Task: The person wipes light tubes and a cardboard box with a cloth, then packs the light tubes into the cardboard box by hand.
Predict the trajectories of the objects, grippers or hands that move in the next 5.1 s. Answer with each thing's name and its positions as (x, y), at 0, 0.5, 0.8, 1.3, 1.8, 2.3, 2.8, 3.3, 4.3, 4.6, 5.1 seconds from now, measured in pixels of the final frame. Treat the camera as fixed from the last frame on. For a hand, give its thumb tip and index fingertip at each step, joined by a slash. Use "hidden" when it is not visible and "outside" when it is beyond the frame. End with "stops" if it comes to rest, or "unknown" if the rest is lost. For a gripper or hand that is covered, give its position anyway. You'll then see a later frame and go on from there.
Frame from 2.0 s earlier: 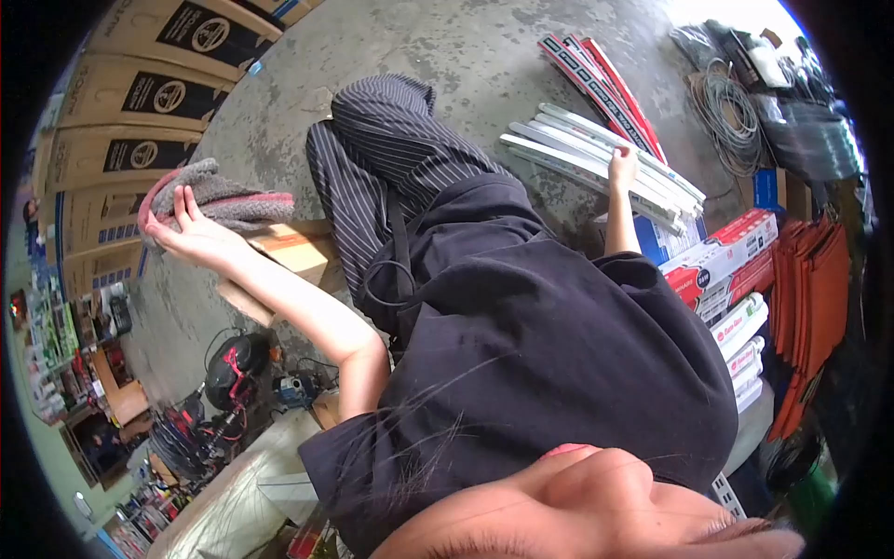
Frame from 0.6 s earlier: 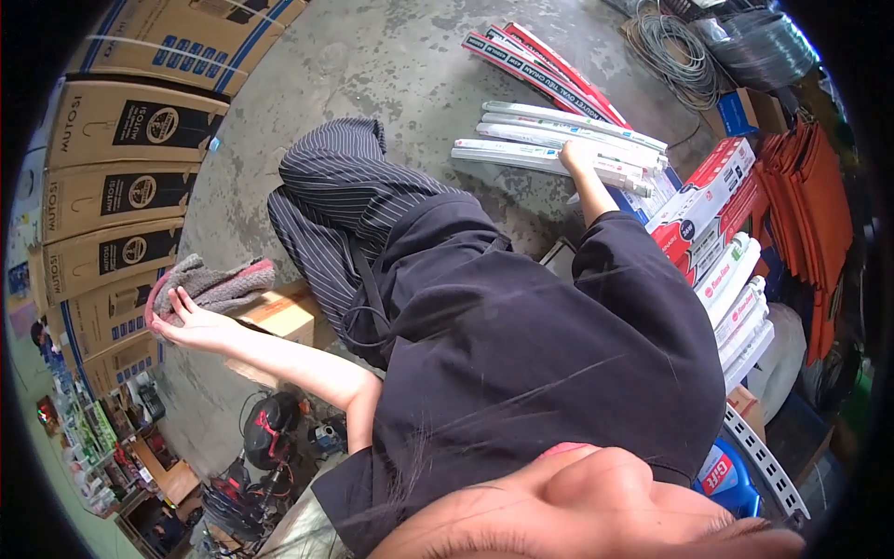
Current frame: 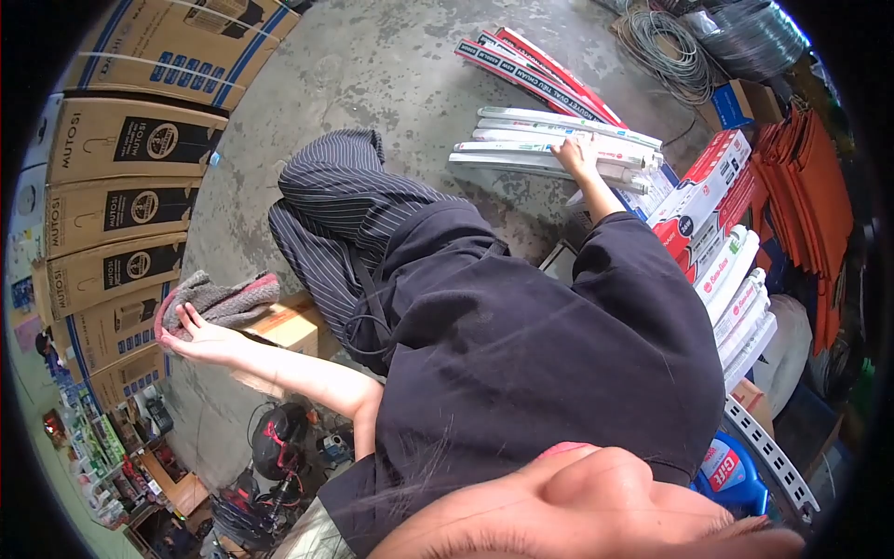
grey and red knitted cloth: (217, 302) (206, 304) (206, 278) (233, 242) (214, 258) (225, 265) (273, 254) (273, 255) (267, 263) (260, 265) (252, 268)
light tube in white rectangular carton: (564, 140) (534, 124) (477, 115) (377, 171) (370, 184) (374, 193) (338, 193) (359, 191) (562, 139) stops
left hand: (161, 340)/(159, 323) (163, 334)/(161, 318) (190, 282)/(181, 280) (222, 253)/(214, 236) (232, 262)/(220, 251) (236, 275)/(224, 258) (206, 281)/(213, 258) (208, 294)/(205, 273) (188, 304)/(194, 288) (191, 301)/(192, 285) (190, 310)/(187, 289)
right hand: (551, 147)/(567, 143) (557, 126)/(573, 134) (536, 103)/(546, 113) (489, 108)/(502, 121) (478, 118)/(480, 127) (474, 122)/(477, 128) (441, 130)/(444, 130) (401, 195)/(410, 154) (551, 151)/(560, 142) (555, 155)/(564, 144) (556, 150)/(562, 131)

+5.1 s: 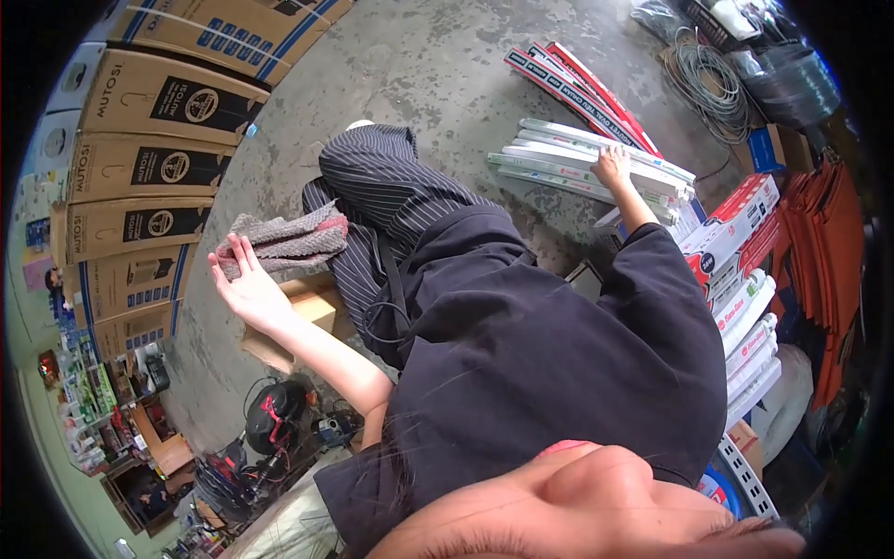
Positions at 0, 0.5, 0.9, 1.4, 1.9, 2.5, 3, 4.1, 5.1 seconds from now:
grey and red knitted cloth: (284, 240) (261, 240) (254, 257) (335, 222) (337, 196) (345, 204) (339, 203) (396, 167) (374, 201)
LED tube in white and green sleeve: (294, 338) (294, 338) (294, 338) (294, 338) (294, 338) (294, 338) (293, 328) (179, 389) (178, 351)
left hand: (213, 272)/(214, 251) (218, 286)/(212, 255) (226, 282)/(223, 246) (283, 328)/(267, 286) (258, 325)/(252, 317) (292, 333)/(297, 314) (308, 335)/(305, 314) (122, 523)/(98, 496) unknown
right hand: (592, 170)/(601, 153) (520, 155)/(522, 136) (365, 214)/(353, 194) (352, 236)/(344, 214) (383, 164)/(340, 154) (366, 196)/(356, 172) (376, 204)/(354, 170) (419, 183)/(421, 140) unknown

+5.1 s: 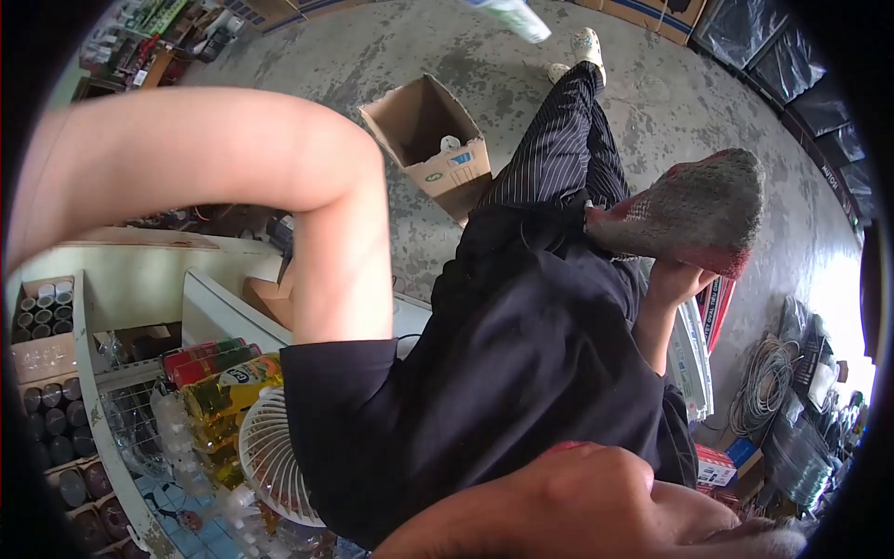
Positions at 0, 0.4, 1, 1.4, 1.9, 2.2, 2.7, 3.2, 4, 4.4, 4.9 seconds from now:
grey and red knitted cloth: (684, 211) (677, 211) (640, 202) (663, 190) (622, 186) (628, 197) (625, 193) (619, 206) (644, 217) (631, 228) (639, 220)
LED tube in white and green sleeve: (525, 24) (579, 32) (608, 138) (614, 184) (583, 148) (591, 160) (587, 156) (586, 166) (598, 175) (597, 179) (596, 184)

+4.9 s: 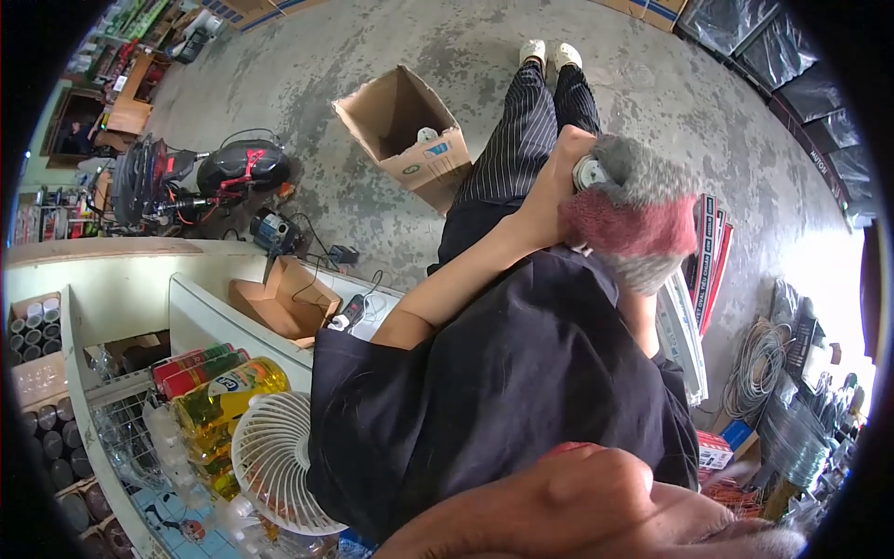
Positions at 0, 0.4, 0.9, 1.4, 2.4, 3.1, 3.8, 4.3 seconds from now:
grey and red knitted cloth: (633, 210) (649, 225) (635, 183) (621, 207) (622, 218) (614, 199) (596, 152) (726, 136)
LED tube in white and green sleeve: (588, 173) (596, 168) (588, 162) (581, 156) (587, 167) (591, 166) (610, 110) (671, 127)
left hand: (618, 205)/(607, 146) (623, 198)/(620, 143) (613, 183)/(612, 135) (607, 177)/(590, 134) (610, 189)/(595, 146) (625, 208)/(626, 167) (621, 138)/(593, 56) (551, 72)/(557, 60)
right hand: (643, 187)/(632, 173) (653, 216)/(644, 201) (628, 173)/(622, 159) (593, 181)/(622, 155) (608, 197)/(624, 174) (596, 176)/(626, 157) (569, 127)/(611, 87) (749, 112)/(747, 94)

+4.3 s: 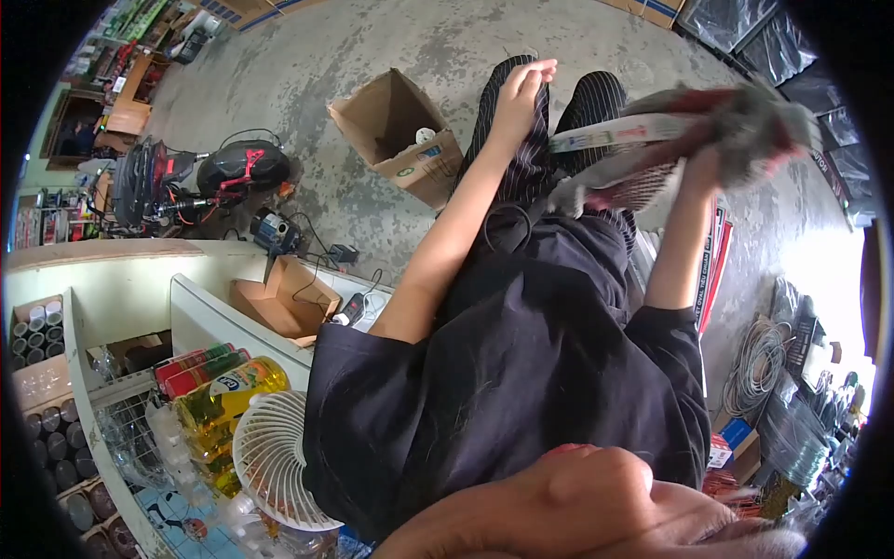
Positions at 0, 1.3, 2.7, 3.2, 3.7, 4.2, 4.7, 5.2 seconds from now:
grey and red knitted cloth: (719, 137) (758, 225) (763, 207) (761, 167) (587, 134) (573, 160) (581, 173) (586, 204)
LED tube in white and green sleeve: (664, 127) (680, 92) (667, 122) (678, 117) (673, 31) (549, 19) (520, 22) (492, 28)
left hand: (543, 73)/(549, 60) (431, 25)/(429, 15) (424, 41)/(496, 37) (471, 45)/(536, 43) (526, 67)/(575, 65) (555, 4)/(581, 20) (536, 3)/(537, 30) (490, 7)/(504, 20)
right hand: (744, 112)/(742, 93) (771, 168)/(757, 146) (825, 198)/(805, 160) (832, 170)/(798, 119) (574, 98)/(582, 84) (568, 131)/(565, 110) (567, 173)/(572, 151) (553, 206)/(569, 161)

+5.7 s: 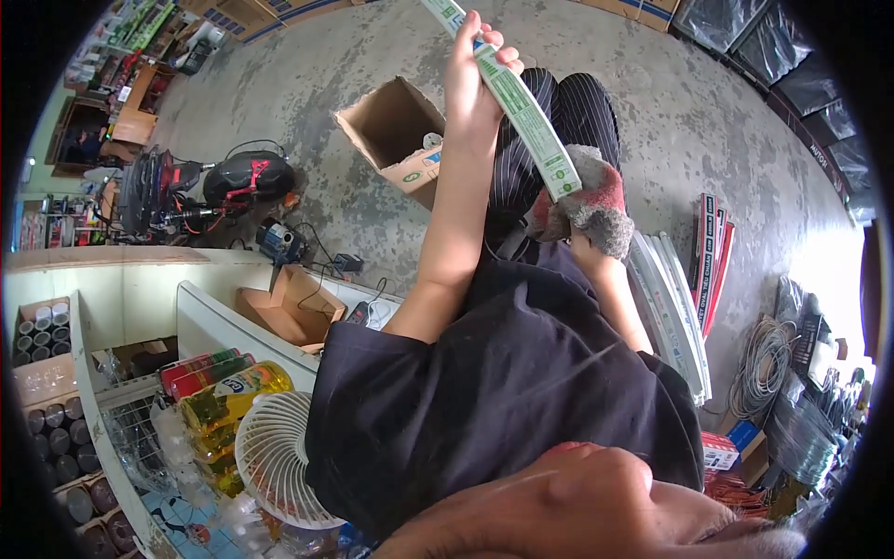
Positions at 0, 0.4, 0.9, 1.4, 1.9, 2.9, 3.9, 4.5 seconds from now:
grey and red knitted cloth: (590, 203) (611, 195) (618, 165) (640, 131) (698, 184) (697, 212) (685, 231) (718, 237)
LED tube in white and green sleeve: (478, 46) (488, 52) (522, 42) (677, 82) (644, 151) (586, 190) (579, 208) (592, 203)
left hand: (466, 19)/(480, 32) (478, 22)/(488, 42) (538, 33)/(546, 45) (588, 164)/(570, 138) (546, 182)/(543, 153) (523, 237)/(529, 218) (510, 246)/(525, 223) (524, 230)/(530, 211)
right hand: (561, 206)/(569, 174) (611, 202)/(624, 180) (624, 189)/(627, 166) (674, 99)/(673, 84) (767, 170)/(757, 137) (673, 205)/(701, 160) (646, 219)/(651, 189) (692, 207)/(702, 185)

